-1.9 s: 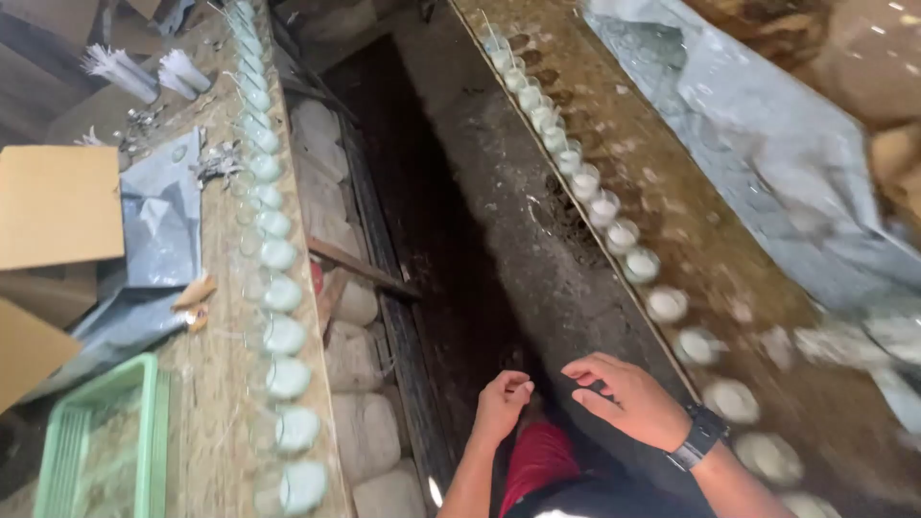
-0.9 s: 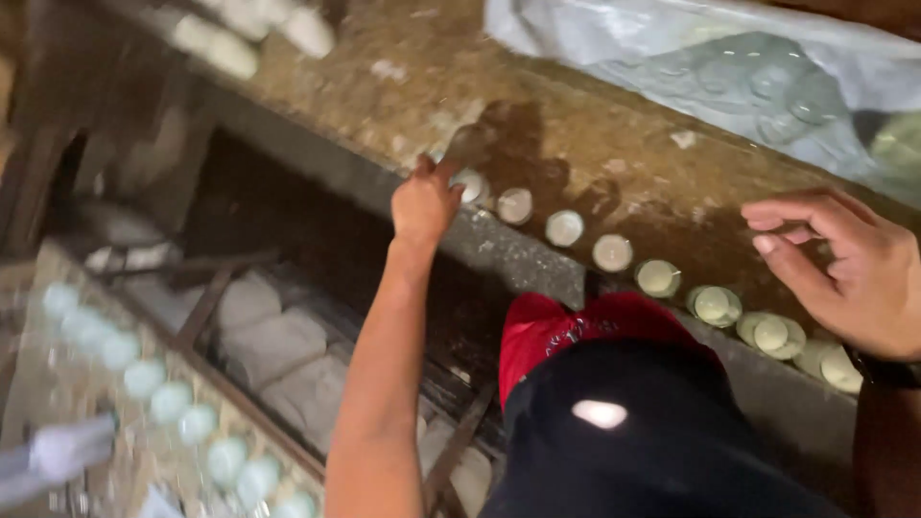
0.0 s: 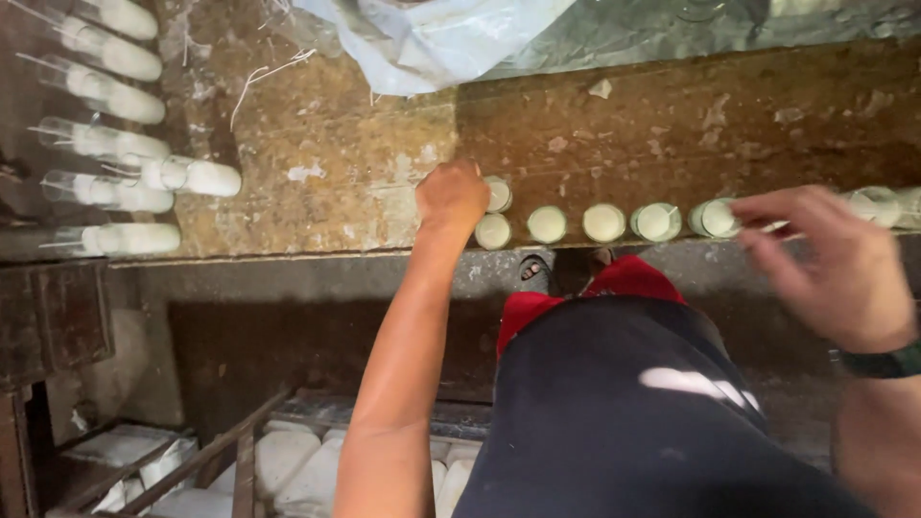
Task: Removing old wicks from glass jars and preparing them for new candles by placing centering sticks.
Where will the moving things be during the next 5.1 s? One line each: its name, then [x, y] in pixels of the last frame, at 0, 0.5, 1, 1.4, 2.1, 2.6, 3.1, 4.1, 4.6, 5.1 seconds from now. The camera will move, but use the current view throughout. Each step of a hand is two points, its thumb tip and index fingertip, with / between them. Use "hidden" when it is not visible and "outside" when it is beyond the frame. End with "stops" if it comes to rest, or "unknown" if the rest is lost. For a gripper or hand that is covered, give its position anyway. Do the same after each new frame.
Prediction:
bunch of three small glass candles: [485, 209] [487, 202] [480, 201] [476, 201] [476, 203] [478, 203] [485, 200] outside outside outside
bunch of three small glass candles: [603, 223] [603, 223] [575, 208] [559, 214] [559, 210] [573, 214] [606, 272] outside outside outside
left hand: [470, 187]/[475, 183] [482, 196]/[474, 179] [473, 229]/[481, 192] [472, 244]/[485, 202] [480, 250]/[489, 207] [482, 255]/[485, 206] [473, 213]/[490, 198] outside outside outside
right hand: [749, 232]/[738, 212] [657, 248]/[647, 201] [577, 198]/[569, 157] [594, 208]/[587, 166] [580, 240]/[557, 226] [582, 236]/[580, 229] [617, 294]/[619, 279] outside outside outside

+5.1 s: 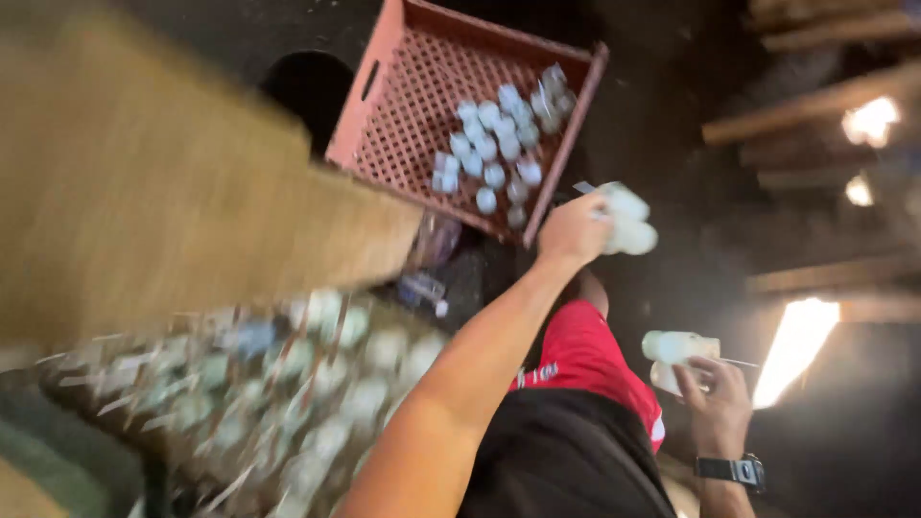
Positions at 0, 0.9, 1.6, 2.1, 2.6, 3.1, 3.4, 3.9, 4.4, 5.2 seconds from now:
bunch of three small glass candles: [622, 220] [437, 142] hidden hidden hidden hidden hidden hidden hidden hidden
bunch of three small glass candles: [679, 360] [526, 76] hidden hidden hidden hidden hidden hidden hidden hidden
left hand: [610, 221]/[613, 212] [438, 148]/[441, 145] [674, 304]/[659, 277] outside outside outside outside outside outside outside
right hand: [674, 366]/[694, 362] [534, 91]/[530, 85] [567, 270]/[548, 259] outside outside outside outside outside outside outside

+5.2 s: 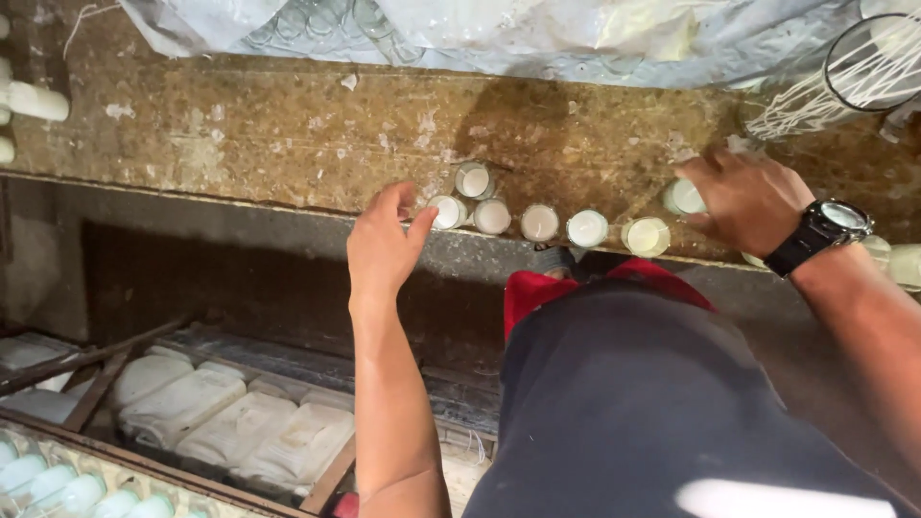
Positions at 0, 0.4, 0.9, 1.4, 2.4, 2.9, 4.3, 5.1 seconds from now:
bunch of three small glass candles: [471, 203] [471, 203] [469, 203] [472, 200] [475, 201] [573, 199] outside outside
bunch of three small glass candles: [589, 229] [589, 229] [563, 216] [560, 212] [587, 215] [856, 361] outside outside
left hand: [431, 211]/[411, 193] [426, 200]/[407, 180] [440, 217]/[425, 194] [476, 246]/[474, 206] [474, 219]/[483, 217] [572, 191]/[565, 188] outside outside
right hand: [689, 219]/[679, 169] [631, 253]/[615, 218] [554, 213]/[540, 181] [580, 260]/[548, 225] [584, 243]/[588, 236] [851, 409]/[850, 391] outside outside

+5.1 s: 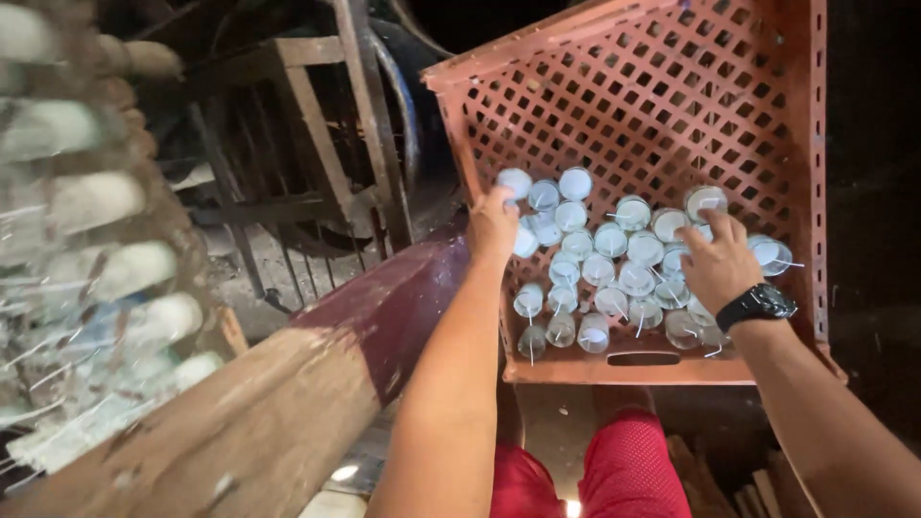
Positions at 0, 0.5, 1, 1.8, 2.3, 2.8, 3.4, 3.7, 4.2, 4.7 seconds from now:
bunch of three small glass candles: hidden hidden hidden outside [31, 469] outside [5, 483] [17, 472] outside outside
left hand: [510, 208]/[514, 195] outside/[573, 512] outside outside outside outside [16, 484]/outside [25, 478]/[17, 462] outside outside
right hand: [686, 257]/[680, 232] [561, 395]/[552, 380] outside outside [45, 456]/[25, 437] [4, 501]/outside [48, 485]/outside [48, 482]/[9, 459] [17, 494]/outside outside

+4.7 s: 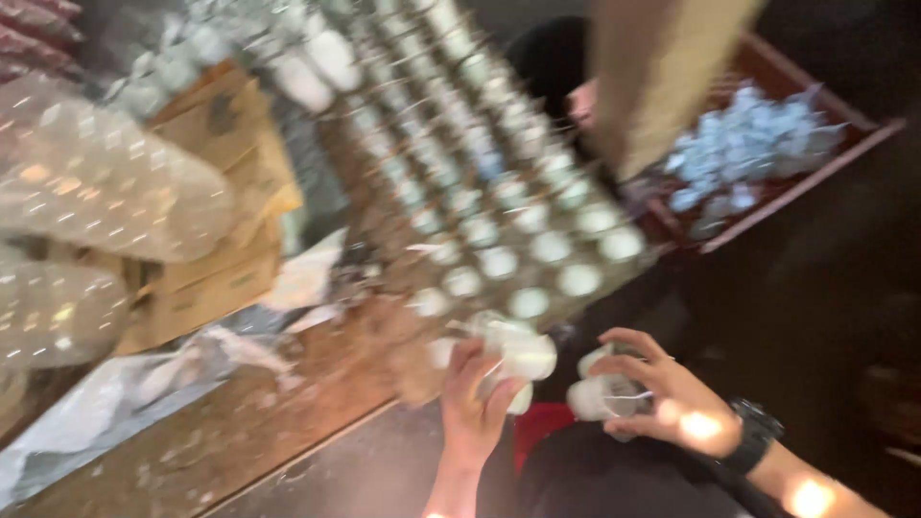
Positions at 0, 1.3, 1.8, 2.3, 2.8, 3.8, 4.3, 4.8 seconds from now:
bunch of three small glass candles: [515, 360] [718, 68] [716, 95] [716, 95] hidden hidden hidden hidden
bunch of three small glass candles: [604, 388] hidden [790, 27] [762, 85] hidden hidden hidden hidden
bunch of three small glass candles: [455, 325] [455, 325] [455, 325] [455, 325] [455, 325] [447, 344] [449, 341] [407, 333]
bunch of three small glass candles: [497, 287] [497, 287] [497, 287] [497, 287] [497, 287] [497, 287] [490, 296] [470, 301]
left hand: [519, 381]/[501, 367] [730, 77]/[720, 75] [753, 104]/[745, 108] [831, 195]/[806, 199] [641, 276]/[642, 283] [453, 374]/[448, 354] [462, 359]/[463, 357] [419, 343]/[408, 347]

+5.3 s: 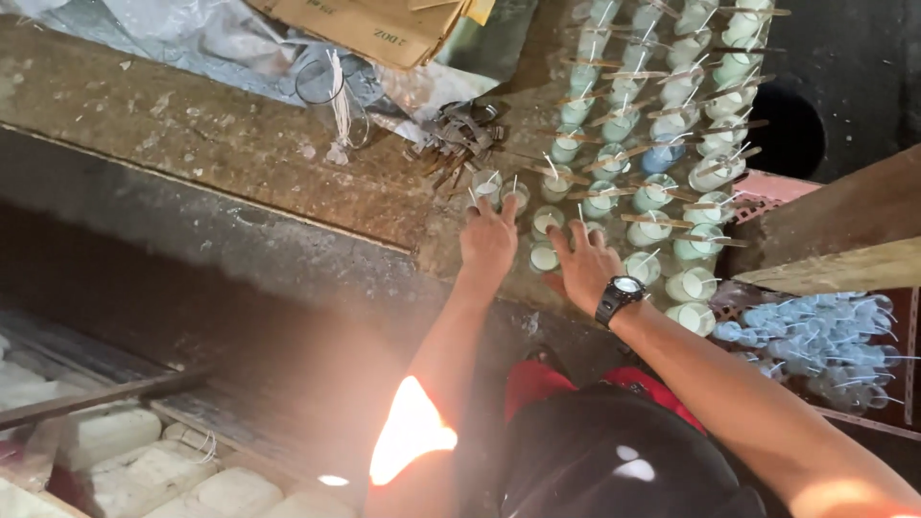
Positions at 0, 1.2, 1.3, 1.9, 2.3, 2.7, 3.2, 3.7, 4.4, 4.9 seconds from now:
bunch of three small glass candles: [497, 200] [493, 212] [484, 219] [513, 254] [719, 239] [870, 229] [816, 247] [816, 247] hidden hidden
bunch of three small glass candles: [560, 239] [570, 239] [578, 242] outside outside outside outside outside hidden hidden
left hand: [515, 227]/[508, 202] [495, 234]/[499, 223] [489, 233]/[487, 225] [509, 256]/[504, 242] unknown
right hand: [547, 280]/[553, 228] [558, 278]/[549, 245] [562, 279]/[553, 248] [832, 400]/[851, 355] outside [898, 272]/[907, 245] [867, 290]/[871, 265] [891, 389]/[874, 353] [717, 311]/[716, 283] [703, 309]/[709, 293]

